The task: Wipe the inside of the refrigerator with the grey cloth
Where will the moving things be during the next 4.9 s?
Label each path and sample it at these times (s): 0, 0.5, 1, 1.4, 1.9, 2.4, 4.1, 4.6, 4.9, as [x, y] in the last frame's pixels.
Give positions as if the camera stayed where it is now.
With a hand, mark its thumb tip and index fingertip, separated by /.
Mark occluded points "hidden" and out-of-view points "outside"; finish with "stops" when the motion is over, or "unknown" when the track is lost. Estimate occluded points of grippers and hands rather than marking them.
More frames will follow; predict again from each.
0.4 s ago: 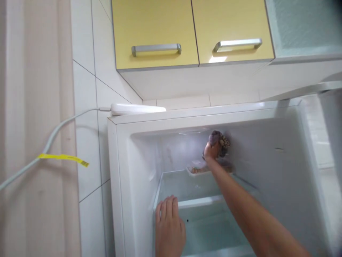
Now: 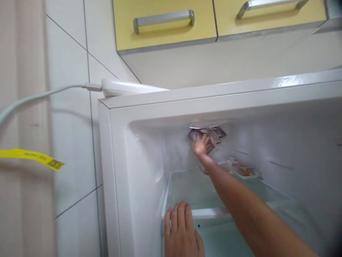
grey patterned cloth: [206, 138] [182, 160] [199, 137] [227, 136] [180, 141] [183, 161] [179, 153] [168, 171] [162, 175]
left hand: [195, 226]/[191, 204] [196, 226]/[191, 204] [194, 224]/[190, 204] [194, 222]/[190, 204] [195, 222]/[190, 204] [194, 222]/[190, 204] [191, 225]/[190, 205] [188, 231]/[192, 207] unknown
right hand: [194, 142]/[197, 132] [186, 169]/[181, 169] [200, 147]/[194, 142] [216, 141]/[219, 131] [181, 151]/[174, 146] [188, 170]/[186, 170] [173, 169]/[172, 161] [168, 160]/[165, 158] unknown

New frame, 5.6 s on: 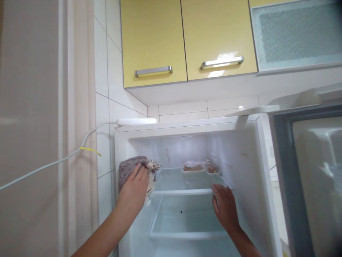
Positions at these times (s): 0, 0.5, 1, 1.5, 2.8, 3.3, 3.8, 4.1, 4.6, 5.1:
grey patterned cloth: [137, 173] [151, 163] [158, 159] [154, 165] [155, 164] [159, 159] [154, 167] [148, 175] [144, 154] [155, 147]
left hand: [146, 185]/[150, 172] [158, 172]/[159, 164] [164, 166]/[166, 163] [165, 174]/[166, 170] [161, 173]/[164, 168] [172, 166]/[169, 165] [170, 176]/[169, 173] [154, 186]/[157, 184] [147, 164]/[151, 156] [161, 154]/[162, 153]

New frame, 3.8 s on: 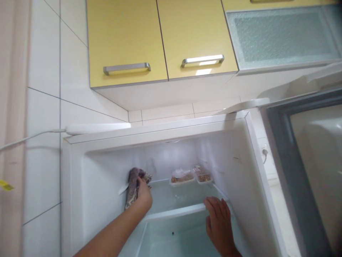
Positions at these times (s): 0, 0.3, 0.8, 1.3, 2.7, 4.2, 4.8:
grey patterned cloth: [136, 184] [126, 196] [118, 171] [137, 159] [127, 160] [150, 149] [136, 155]
left hand: [156, 192]/[155, 189] [133, 211]/[138, 208] [121, 184]/[127, 172] [143, 166]/[145, 165] [137, 165]/[137, 157] [141, 145]/[148, 140] [121, 152]/[125, 144]

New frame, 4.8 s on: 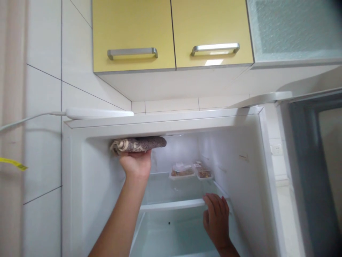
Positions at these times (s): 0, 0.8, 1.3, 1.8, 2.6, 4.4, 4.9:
grey patterned cloth: [137, 145] [173, 139] [199, 137] [213, 138] [134, 144] hidden hidden
left hand: [123, 141]/[127, 133] [165, 134]/[173, 129] [188, 129]/[197, 122] [189, 127]/[204, 115] [111, 130]/[125, 118] [145, 219]/[148, 204] [143, 220]/[148, 204]
right hand: [210, 210]/[202, 199] [207, 207]/[201, 198] [209, 207]/[201, 197] [209, 208]/[202, 198] [186, 196]/[184, 182] unknown

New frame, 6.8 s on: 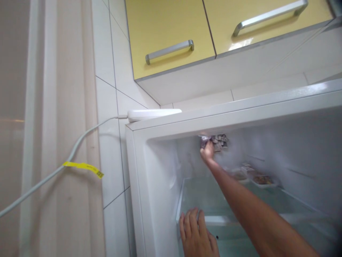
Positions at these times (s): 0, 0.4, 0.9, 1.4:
grey patterned cloth: [214, 143] [198, 153] [251, 141] [318, 182]
left hand: [208, 227]/[203, 212] [206, 228]/[204, 212] [204, 228]/[204, 212] [202, 235]/[204, 212]
right hand: [198, 144]/[201, 138] [204, 157]/[203, 160] [252, 149]/[252, 150] [338, 206]/[312, 187]

